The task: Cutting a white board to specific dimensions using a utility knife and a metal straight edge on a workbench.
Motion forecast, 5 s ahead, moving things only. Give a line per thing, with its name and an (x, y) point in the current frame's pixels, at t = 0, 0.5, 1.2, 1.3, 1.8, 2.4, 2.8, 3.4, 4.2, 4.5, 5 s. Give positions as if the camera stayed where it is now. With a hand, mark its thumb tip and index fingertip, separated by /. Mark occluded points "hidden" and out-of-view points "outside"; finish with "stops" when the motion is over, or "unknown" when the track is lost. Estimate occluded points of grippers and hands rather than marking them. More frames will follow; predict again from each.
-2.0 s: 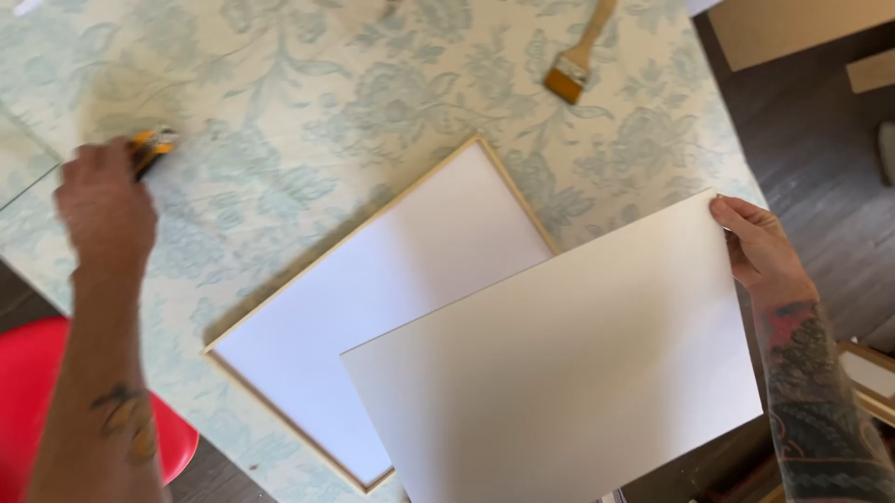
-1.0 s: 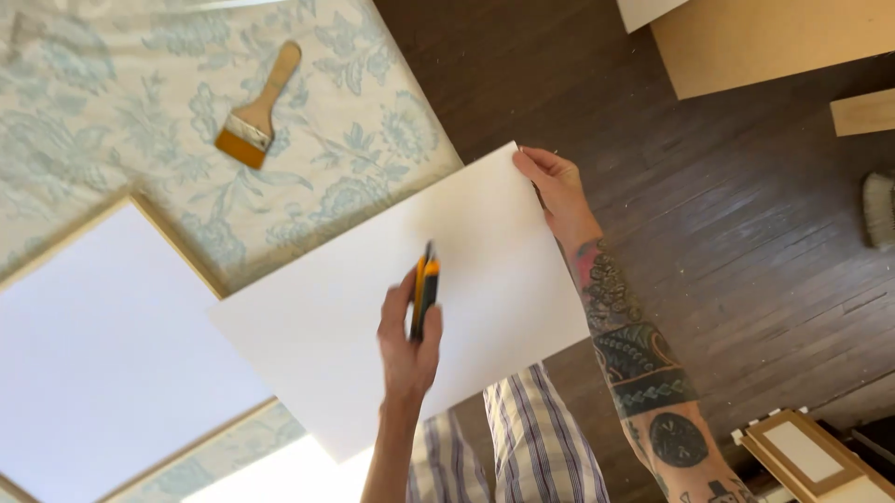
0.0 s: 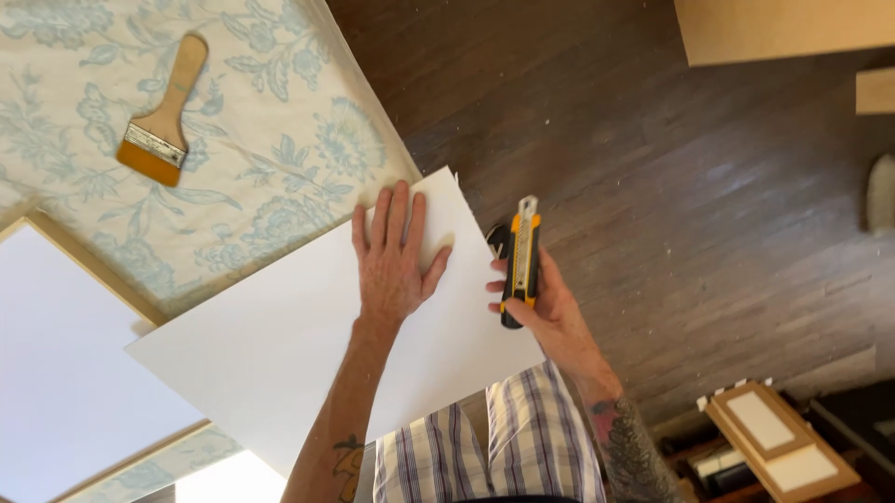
white rectangular board: (343, 330) (343, 330) (330, 352) (325, 335) (330, 329) (310, 321) stops
yellow and black utility knife: (522, 263) (548, 265) (523, 277) (520, 279) (514, 267) (501, 263) (472, 231) (494, 228) (442, 221) stops
wooden picture frame with white backing: (56, 366) (56, 366) (31, 373) outside outside (83, 370) stops
left hand: (449, 243)/(423, 197) (294, 327)/(246, 328) (181, 428)/(192, 426) (155, 419)/(163, 416) (98, 421)/(95, 430) (441, 232)/(418, 183) (437, 226)/(421, 176) stops
right hand: (510, 302)/(524, 242) (561, 273)/(549, 273) (492, 298)/(507, 289) (488, 304)/(504, 294) (480, 290)/(497, 276) (471, 281)/(490, 277) (468, 260)/(483, 214) (488, 255)/(499, 231) (454, 253)/(450, 207) stops

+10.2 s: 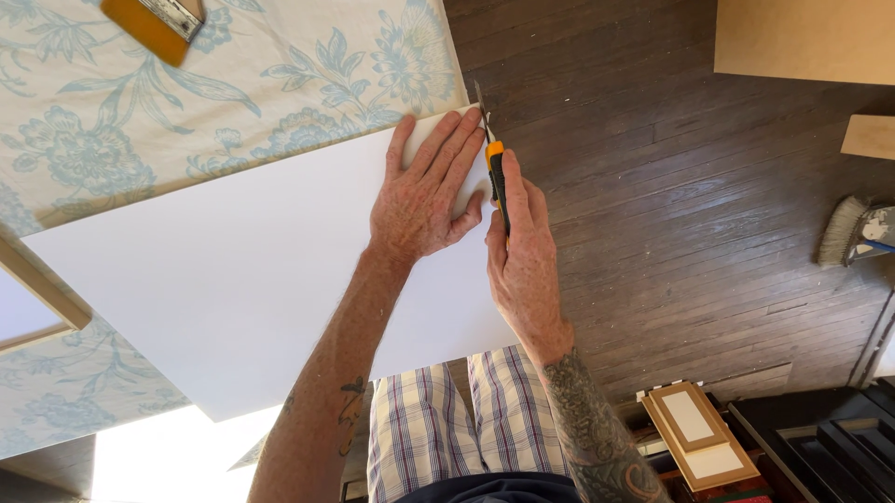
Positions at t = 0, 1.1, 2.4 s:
yellow and black utility knife: (496, 166) (503, 208) (507, 224)
left hand: (480, 188)/(485, 126) (478, 189)/(482, 131) (403, 220)/(375, 170)
right hand: (506, 212)/(511, 155) (507, 252)/(516, 200) (475, 253)/(488, 224)

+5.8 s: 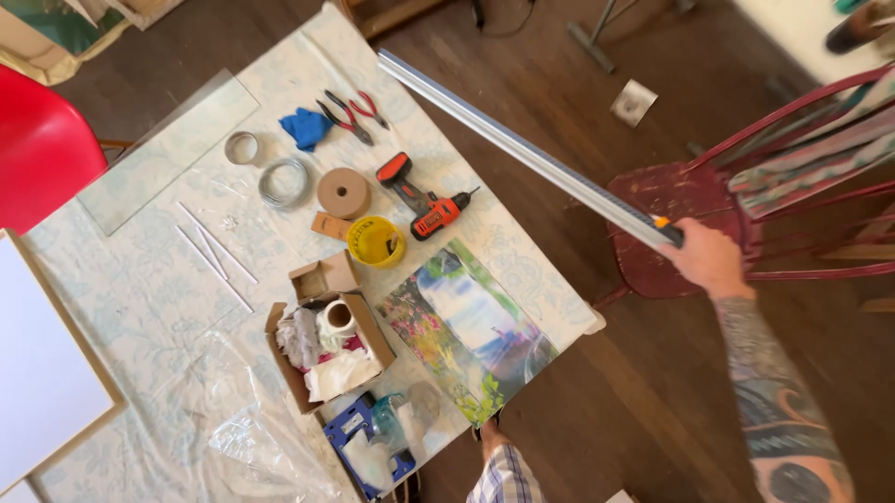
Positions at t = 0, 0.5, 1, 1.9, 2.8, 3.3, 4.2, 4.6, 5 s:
yellow and black utility knife: (666, 228) (546, 468) outside outside outside outside outside stops
long metal straight edge: (538, 159) (377, 433) outside outside outside outside stops

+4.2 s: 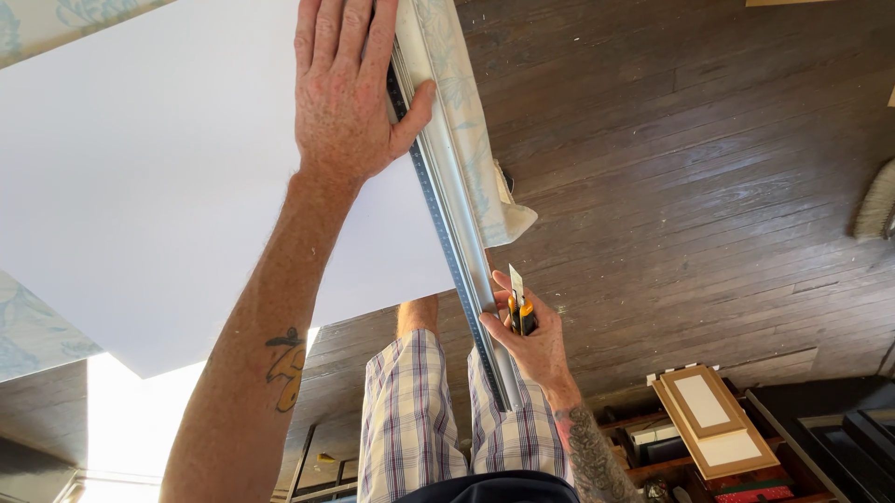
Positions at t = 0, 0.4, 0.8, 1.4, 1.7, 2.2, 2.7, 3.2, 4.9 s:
yellow and black utility knife: (522, 307) (520, 308) (518, 307) (516, 309) (516, 308) (514, 308) (513, 309) (513, 315) outside
left hand: (429, 74)/outside (432, 74)/outside (426, 83)/outside (423, 86)/outside (438, 99)/outside (446, 106)/outside (457, 146)/outside (453, 153)/outside unknown
right hand: (485, 316)/(495, 276) (489, 315)/(495, 306) (488, 314)/(491, 305) (486, 314)/(494, 275) (487, 315)/(495, 312) (485, 314)/(497, 317) (485, 314)/(494, 312) (481, 322)/(486, 313) outside

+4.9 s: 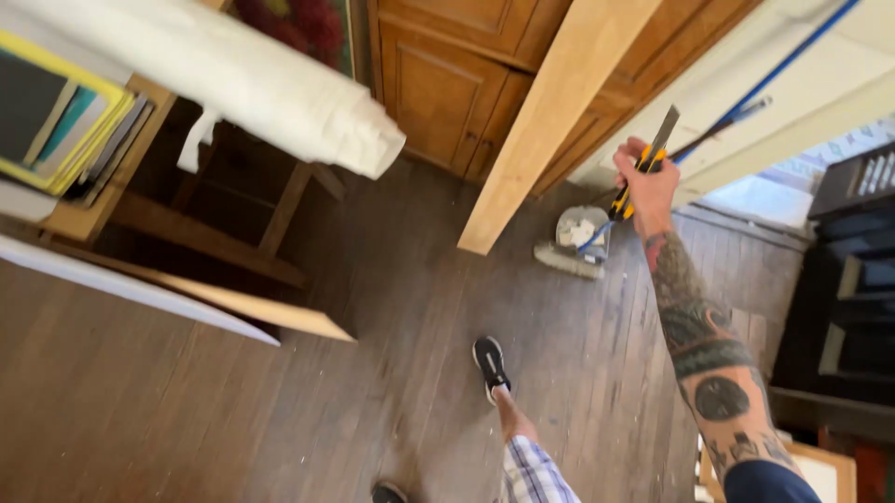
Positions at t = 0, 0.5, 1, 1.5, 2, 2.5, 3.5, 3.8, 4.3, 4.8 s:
yellow and black utility knife: (645, 165) (665, 43) (587, 306) (392, 463) outside outside outside outside outside outside
long wooden plank: (559, 91) outside (490, 300) outside outside outside outside outside outside outside
right hand: (615, 154)/(629, 142) (636, 33)/(655, 43) (539, 316)/(557, 323) (400, 448)/(356, 460) outside outside outside outside outside outside

